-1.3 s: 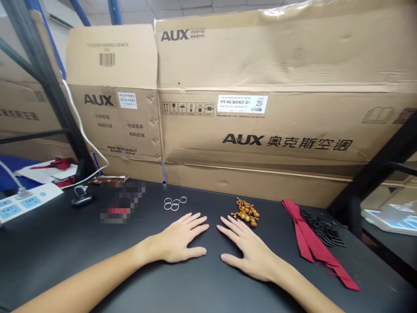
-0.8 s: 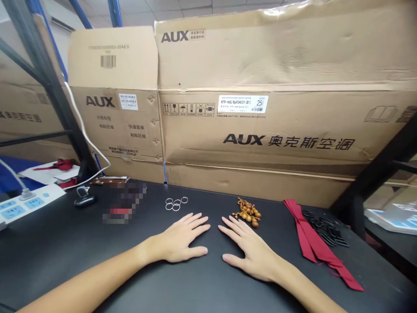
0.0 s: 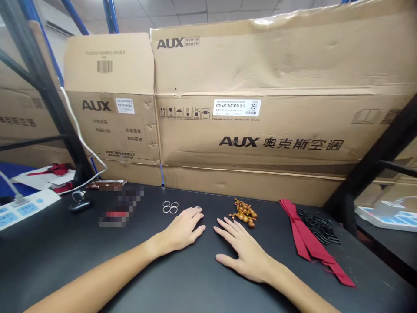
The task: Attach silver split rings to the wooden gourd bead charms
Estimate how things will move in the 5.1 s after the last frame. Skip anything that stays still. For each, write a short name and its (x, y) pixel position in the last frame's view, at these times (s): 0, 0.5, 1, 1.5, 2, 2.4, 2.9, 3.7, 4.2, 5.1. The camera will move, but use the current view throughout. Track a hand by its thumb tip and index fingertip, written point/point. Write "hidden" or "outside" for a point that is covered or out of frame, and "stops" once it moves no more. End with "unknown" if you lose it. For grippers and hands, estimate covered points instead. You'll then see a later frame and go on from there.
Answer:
silver split ring: (197, 209) (204, 222) (205, 230) (207, 230) (204, 230) (203, 227) (204, 228) (204, 225) (208, 230) (216, 237)
wooden gourd bead charm: (243, 218) (238, 216) (236, 229) (231, 233) (231, 236) (233, 237) (234, 236) (234, 241) (229, 238) (227, 244)
left hand: (204, 228)/(204, 218) (204, 233)/(208, 225) (204, 231)/(204, 236) (205, 230)/(205, 235) (206, 234)/(201, 235) (203, 233)/(203, 234) (204, 231)/(204, 234) (202, 226)/(202, 232) (205, 227)/(207, 238) (216, 250)/(217, 241)
right hand: (218, 258)/(214, 229) (239, 222)/(237, 215) (237, 225)/(234, 230) (231, 230)/(228, 233) (229, 226)/(230, 229) (231, 231)/(227, 223) (231, 234)/(226, 235) (231, 240)/(223, 240) (225, 237)/(217, 237) (220, 235)/(221, 246)

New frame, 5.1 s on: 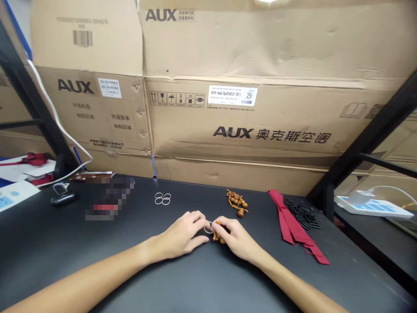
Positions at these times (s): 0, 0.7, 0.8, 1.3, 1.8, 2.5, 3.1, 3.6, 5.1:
silver split ring: (208, 227) (204, 223) (204, 223) (204, 224) (207, 228) (207, 229) (205, 228) (206, 230) (209, 216)
wooden gourd bead charm: (218, 233) (218, 234) (219, 234) (215, 229) (215, 235) (220, 231) (216, 229) (216, 229) (218, 217)
left hand: (208, 238)/(209, 230) (203, 227)/(203, 231) (203, 227)/(203, 230) (203, 224)/(204, 230) (204, 226)/(203, 236) (206, 230)/(204, 239) (206, 235)/(203, 240) (206, 238)/(205, 234) (207, 220)/(207, 222)
right hand: (212, 224)/(212, 234) (217, 225)/(215, 220) (219, 223)/(221, 222) (215, 227)/(212, 233) (210, 231)/(214, 241) (211, 229)/(215, 237) (212, 229)/(212, 234) (213, 228)/(214, 233) (216, 216)/(217, 221)

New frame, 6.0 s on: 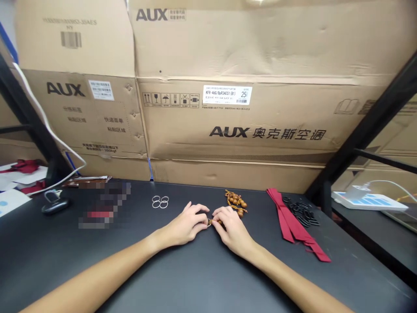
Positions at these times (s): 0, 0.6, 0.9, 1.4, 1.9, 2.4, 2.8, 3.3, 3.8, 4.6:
silver split ring: (208, 222) (205, 214) (202, 186) stops
silver split ring: (164, 204) (164, 204) (164, 204) (164, 204) (164, 205) (186, 206) (188, 208) (188, 207) (188, 208) (201, 215)
wooden gourd bead charm: (218, 222) (214, 218) (209, 189) stops
wooden gourd bead charm: (239, 211) (239, 211) (239, 211) (239, 211) (239, 211) (239, 211) (239, 211) (239, 211) (240, 208) (219, 222)
left hand: (206, 225)/(207, 229) (206, 227)/(205, 222) (204, 226)/(203, 209) (203, 228)/(203, 210) (199, 224)/(197, 209) (201, 230)/(206, 218) stops
right hand: (214, 220)/(215, 227) (216, 224)/(216, 228) (213, 227)/(211, 212) (212, 231)/(210, 211) (216, 228)/(213, 210) (215, 228)/(213, 210) (215, 228)/(213, 210) (213, 232)/(209, 214) (237, 210)/(239, 211) (221, 220)/(218, 223)

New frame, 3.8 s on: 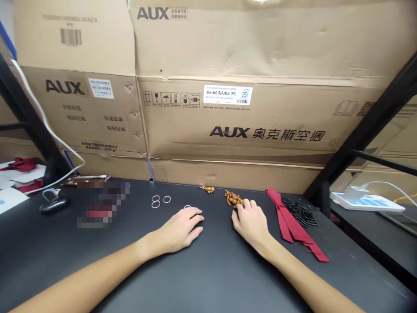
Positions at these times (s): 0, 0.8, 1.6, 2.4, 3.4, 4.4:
silver split ring: (188, 208) (201, 215) (203, 223) (207, 227) (210, 231) (209, 227)
wooden gourd bead charm: (239, 208) (219, 222) (216, 228) (211, 228) (215, 229) (216, 226)
left hand: (202, 229)/(206, 222) (199, 224)/(205, 220) (201, 225)/(202, 228) (206, 227)/(205, 234) stops
right hand: (236, 210)/(238, 212) (220, 220)/(218, 223) (216, 226)/(215, 230) (215, 225)/(215, 231) (216, 225)/(216, 231) (217, 224)/(217, 229)

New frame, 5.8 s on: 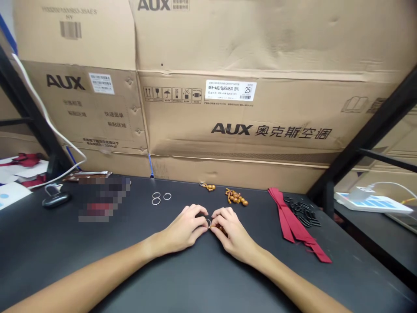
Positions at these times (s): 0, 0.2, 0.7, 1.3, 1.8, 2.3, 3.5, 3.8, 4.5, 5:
silver split ring: (208, 223) (209, 225) (207, 223) (213, 191) stops
silver split ring: (167, 197) (167, 197) (167, 197) (167, 197) (167, 197) (167, 197) (167, 197) (167, 197) (203, 216) (207, 226)
wooden gourd bead charm: (220, 228) (221, 226) (220, 226) (217, 188) stops
left hand: (206, 227)/(207, 231) (206, 228)/(207, 231) (204, 224)/(205, 228) (203, 223)/(201, 207) (203, 223)/(200, 206) unknown
right hand: (214, 226)/(213, 230) (216, 223)/(216, 228) (214, 223)/(214, 220) (216, 222)/(214, 211) unknown

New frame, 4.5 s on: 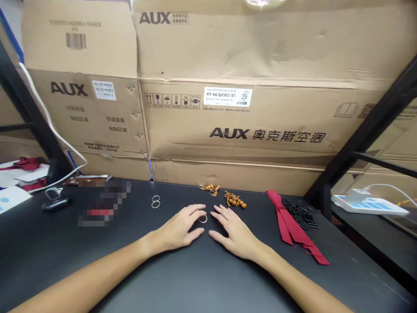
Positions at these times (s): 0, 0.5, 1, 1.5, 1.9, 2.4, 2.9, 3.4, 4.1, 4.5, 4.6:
silver split ring: (203, 218) (207, 229) (206, 231) (206, 229) (206, 226) stops
wooden gourd bead charm: (233, 202) (233, 202) (233, 202) (233, 202) (233, 202) (232, 203) (224, 218) (224, 221) (221, 226) stops
left hand: (202, 230)/(209, 215) (205, 229)/(207, 232) (206, 233)/(202, 234) (203, 227)/(204, 230) (204, 229)/(206, 223) (204, 228)/(205, 230) (203, 228)/(202, 229) (203, 226)/(203, 229) (200, 222)/(200, 229) stops
right hand: (211, 233)/(210, 212) (213, 231)/(206, 223) (210, 234)/(204, 231) (210, 230)/(206, 235) (217, 222)/(215, 224) (232, 208)/(230, 205) (224, 216)/(218, 213) (221, 217)/(221, 221) (217, 225)/(214, 226) (214, 227)/(213, 229) (213, 226)/(213, 229)

